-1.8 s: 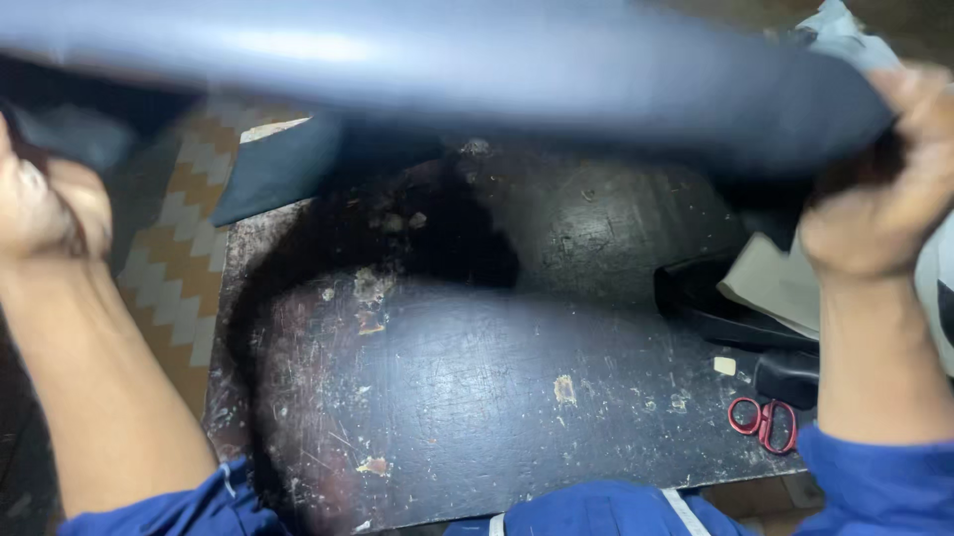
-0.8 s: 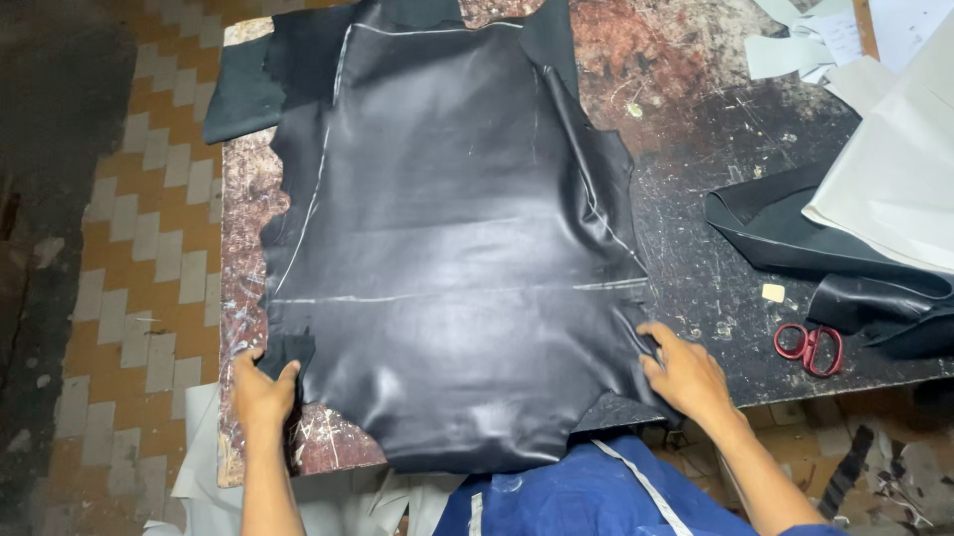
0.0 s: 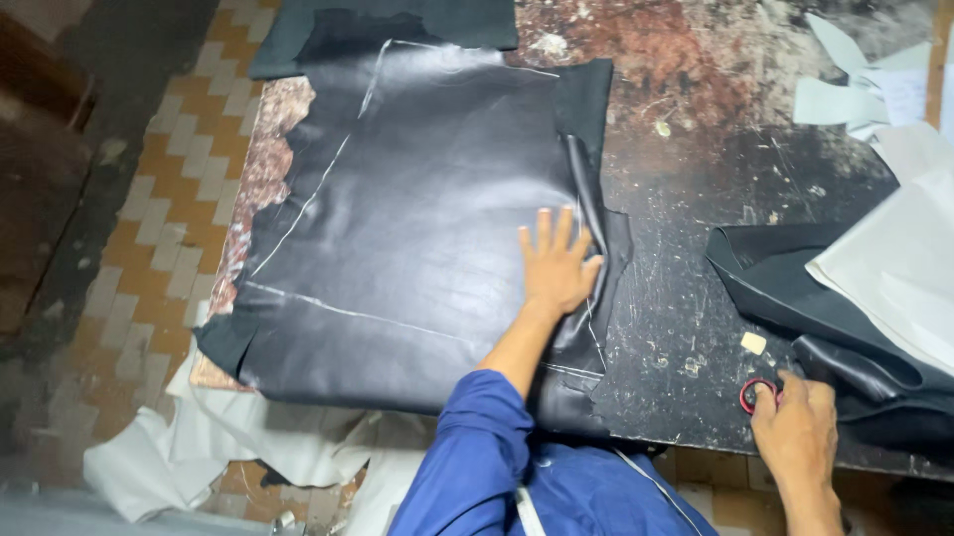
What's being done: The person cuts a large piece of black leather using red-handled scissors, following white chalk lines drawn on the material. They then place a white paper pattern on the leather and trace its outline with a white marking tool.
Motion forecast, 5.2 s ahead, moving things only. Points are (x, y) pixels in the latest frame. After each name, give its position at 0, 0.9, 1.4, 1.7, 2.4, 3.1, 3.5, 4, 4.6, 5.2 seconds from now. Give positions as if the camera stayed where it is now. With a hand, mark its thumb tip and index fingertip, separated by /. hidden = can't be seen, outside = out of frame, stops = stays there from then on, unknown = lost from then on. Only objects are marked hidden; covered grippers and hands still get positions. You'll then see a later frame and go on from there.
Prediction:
chalk-marked black leather piece: (432, 223) (456, 213) (466, 223) (478, 228) (468, 249) (474, 243) (467, 242) (466, 220) (455, 214) (459, 214)
red-handled scissors: (775, 387) (810, 390) (737, 394) (697, 396) (646, 380) (614, 369) (579, 358) (536, 349) (498, 339) (450, 329)
left hand: (609, 257)/(589, 211) (628, 251)/(630, 236) (641, 430)/(636, 401) (597, 401)/(574, 386) (588, 402)/(583, 395) (588, 402)/(584, 394) (586, 404)/(583, 395) (582, 407)/(581, 397) (577, 404)/(578, 391) (564, 381)/(584, 362)
right hand: (758, 385)/(784, 367) (767, 379)/(758, 394) (740, 403)/(751, 428) (722, 393)/(752, 427) (678, 409)/(702, 403) (634, 399)/(659, 394) (599, 384)/(630, 381) (556, 375)/(587, 375) (514, 364)/(545, 355) (463, 358)/(496, 347)

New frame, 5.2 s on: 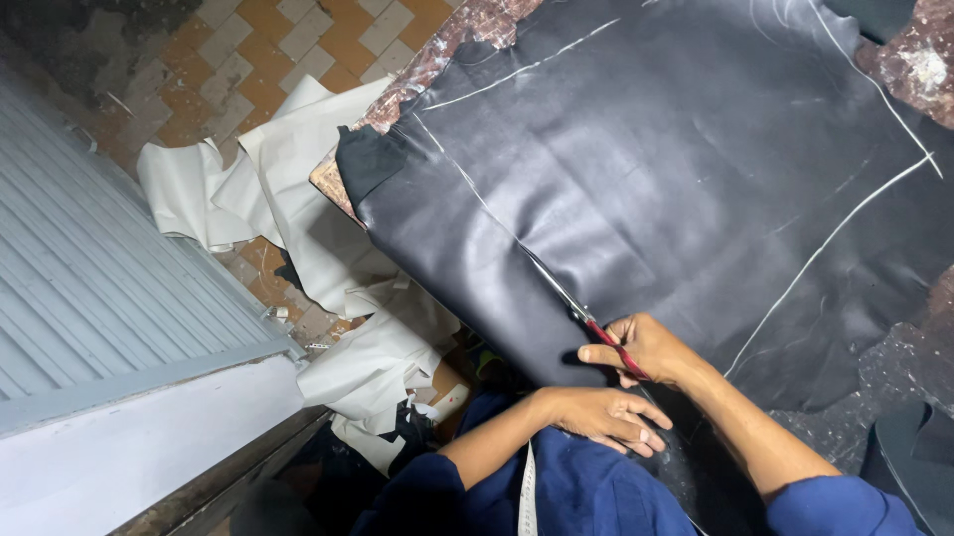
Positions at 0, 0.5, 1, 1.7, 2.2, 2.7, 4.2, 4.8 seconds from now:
chalk-marked black leather piece: (656, 201) (663, 188) (659, 189) (655, 180) (654, 164) (688, 194) (705, 200) (708, 194)
red-handled scissors: (584, 317) (551, 281) (517, 242) (467, 184) (438, 143) (781, 399) (658, 517) (644, 517)
large black leather offcut: hidden hidden hidden hidden hidden (478, 295) outside outside
left hand: (651, 438)/(673, 428) (653, 431)/(680, 431) (654, 433)/(687, 432) (663, 433)/(689, 432) (656, 441)/(663, 459) (562, 340)/(575, 301) (646, 413)/(663, 417) (646, 411)/(667, 415)
right hand: (573, 350)/(612, 362) (539, 312)/(577, 323) (503, 272)/(538, 287) (456, 206)/(491, 225) (418, 177)/(462, 191) (742, 430)/(746, 454) (630, 529)/outside (607, 531)/outside

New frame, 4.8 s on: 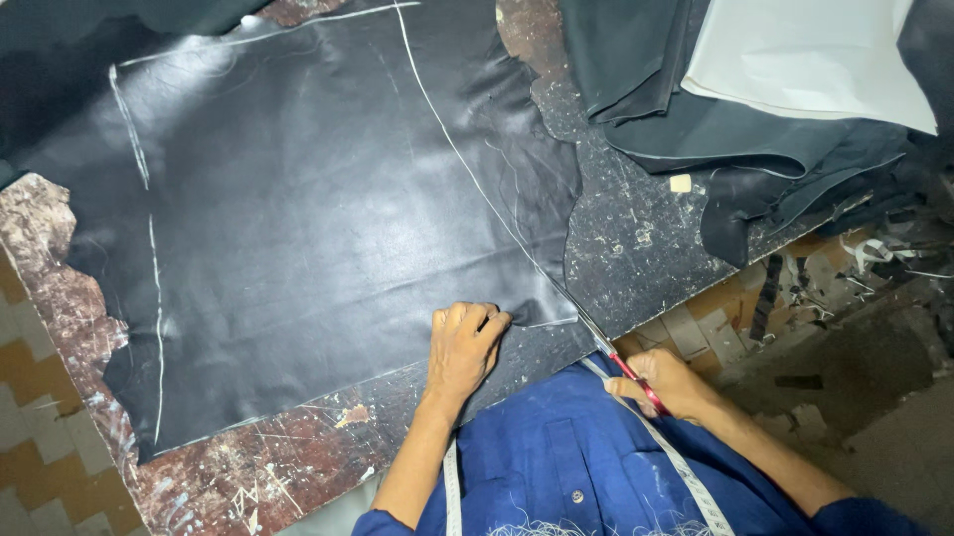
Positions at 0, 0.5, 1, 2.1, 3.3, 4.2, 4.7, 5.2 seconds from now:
chalk-marked black leather piece: (313, 216) (320, 218) (317, 220) (298, 222) (277, 209) (273, 204) (275, 199) (295, 218)
red-handled scissors: (608, 348) (587, 333) (574, 323) (519, 259) (461, 177) (413, 114) (397, 65) (396, 40)
left hand: (501, 330)/(508, 317) (499, 332)/(506, 319) (499, 332)/(505, 321) (495, 334)/(498, 324) (489, 329)/(491, 321) (489, 328)/(491, 319) (489, 327)/(491, 318) (481, 311)/(481, 303)
right hand: (607, 389)/(627, 400) (583, 366)/(607, 383) (565, 360)/(593, 372) (496, 285)/(534, 302) (438, 195)/(484, 217) (391, 117)/(416, 157) (372, 61)/(403, 103) (366, 42)/(395, 77)

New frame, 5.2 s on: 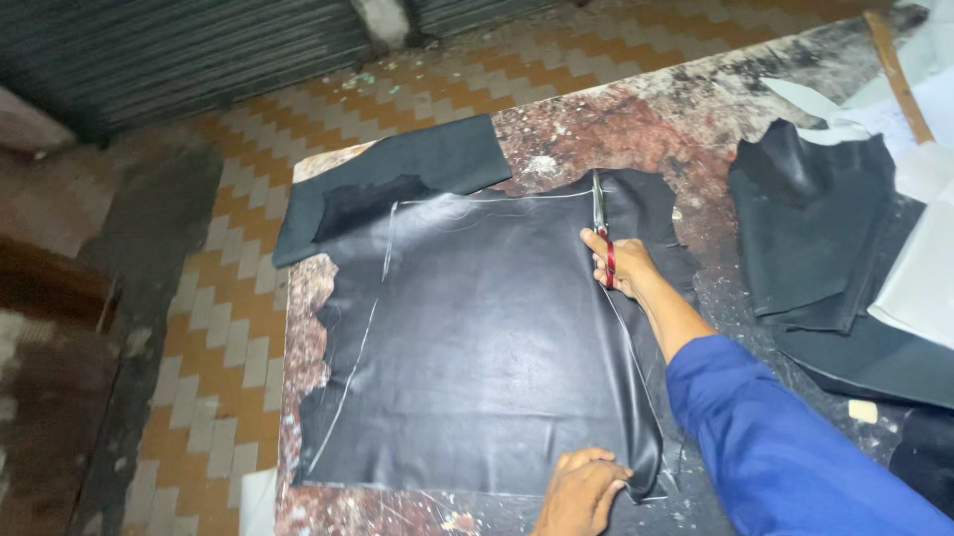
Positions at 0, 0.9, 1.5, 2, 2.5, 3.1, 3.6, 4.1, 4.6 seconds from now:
chalk-marked black leather piece: (484, 342) (459, 460) (455, 451) (456, 454) (458, 456) (455, 452) (451, 455) (455, 460) (459, 459)
red-handled scissors: (602, 231) (801, 495) (809, 513) outside (746, 506) (702, 479) (652, 449) (615, 426) (607, 423)
small black leather offcut: hidden (708, 367) (714, 380) (739, 381) stops
left hand: (622, 484)/(625, 476) (549, 475)/(507, 435) (584, 470)/(548, 413) (654, 505)/(650, 491) (657, 507)/(652, 498) (657, 511)/(653, 500) (654, 513)/(651, 503) stops
right hand: (579, 228)/(592, 255) (805, 511)/outside (826, 525)/outside outside outside (697, 518)/(747, 519) (654, 485)/(705, 491) (612, 461)/(662, 468) (595, 453)/(646, 452)

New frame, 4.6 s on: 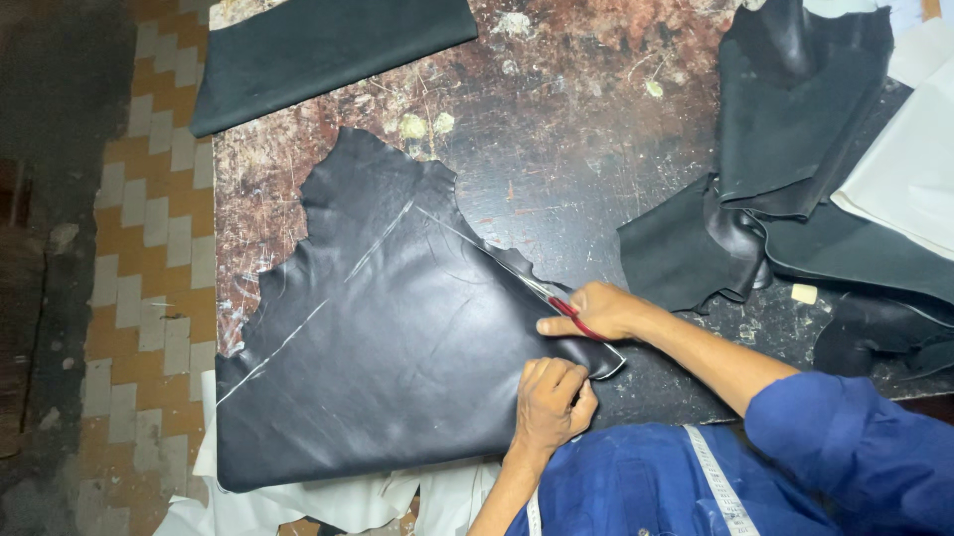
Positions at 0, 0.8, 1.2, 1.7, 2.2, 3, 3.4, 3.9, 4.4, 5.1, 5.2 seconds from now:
chalk-marked black leather piece: (402, 335) (395, 330) (397, 331) (480, 280) (516, 227) (458, 296) (449, 293) (456, 281) (451, 223) (460, 266) (458, 272)
red-handled scissors: (555, 302) (493, 259) (479, 248) (613, 198) (705, 195) (710, 339) (740, 241) (729, 246) stops
left hand: (587, 383)/(587, 374) (584, 384)/(585, 375) (584, 382)/(583, 376) (424, 377)/(413, 368) (366, 337)/(345, 339) (300, 475)/(296, 454) (263, 473)/(246, 454) (231, 344)/(235, 329) (342, 323)/(366, 251) (414, 357)/(398, 309) (429, 338)/(408, 292)
right hand: (541, 331)/(590, 332) (481, 286)/(529, 290) (469, 278)/(517, 277) (586, 222)/(623, 231) (674, 210)/(705, 235) (712, 373)/(735, 372) (725, 281)/(752, 283) (588, 434)/(582, 406) (582, 312)/(579, 278) (559, 366)/(569, 320) (545, 351)/(560, 302)

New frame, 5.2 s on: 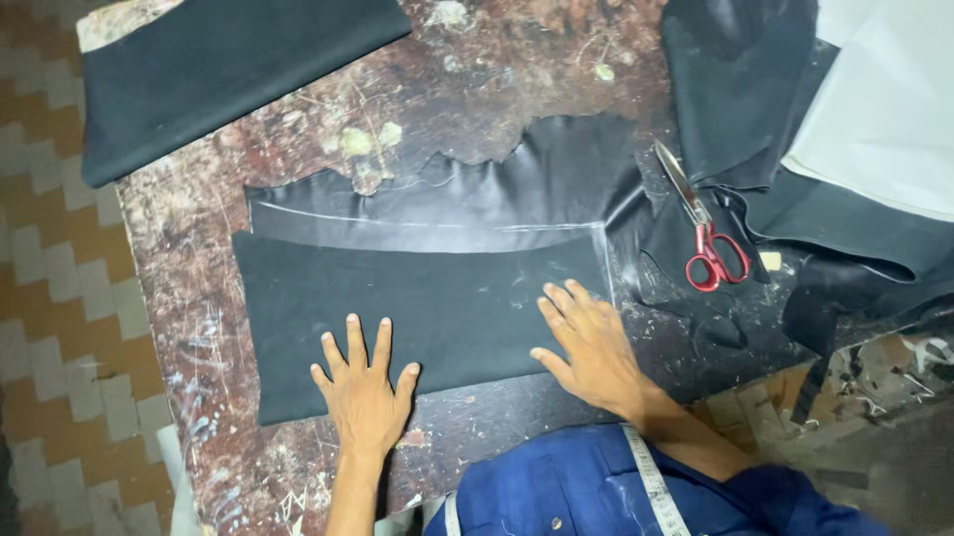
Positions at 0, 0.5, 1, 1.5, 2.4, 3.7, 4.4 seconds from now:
chalk-marked black leather piece: (432, 290) (444, 275) (464, 264) (444, 268) stops
red-handled scissors: (704, 226) (704, 226) (704, 226) (704, 226) (698, 217) (654, 231) (651, 217)
left hand: (415, 366)/(383, 321) (423, 330)/(392, 282) (410, 329)/(376, 283) (407, 325)/(367, 281) (528, 318)/(488, 278) stops
right hand: (539, 359)/(545, 307) (533, 334)/(537, 279) (530, 332)/(534, 278) (530, 331)/(534, 276) (695, 266)/(710, 236) (668, 242)/(694, 258) (672, 244)/(706, 220)

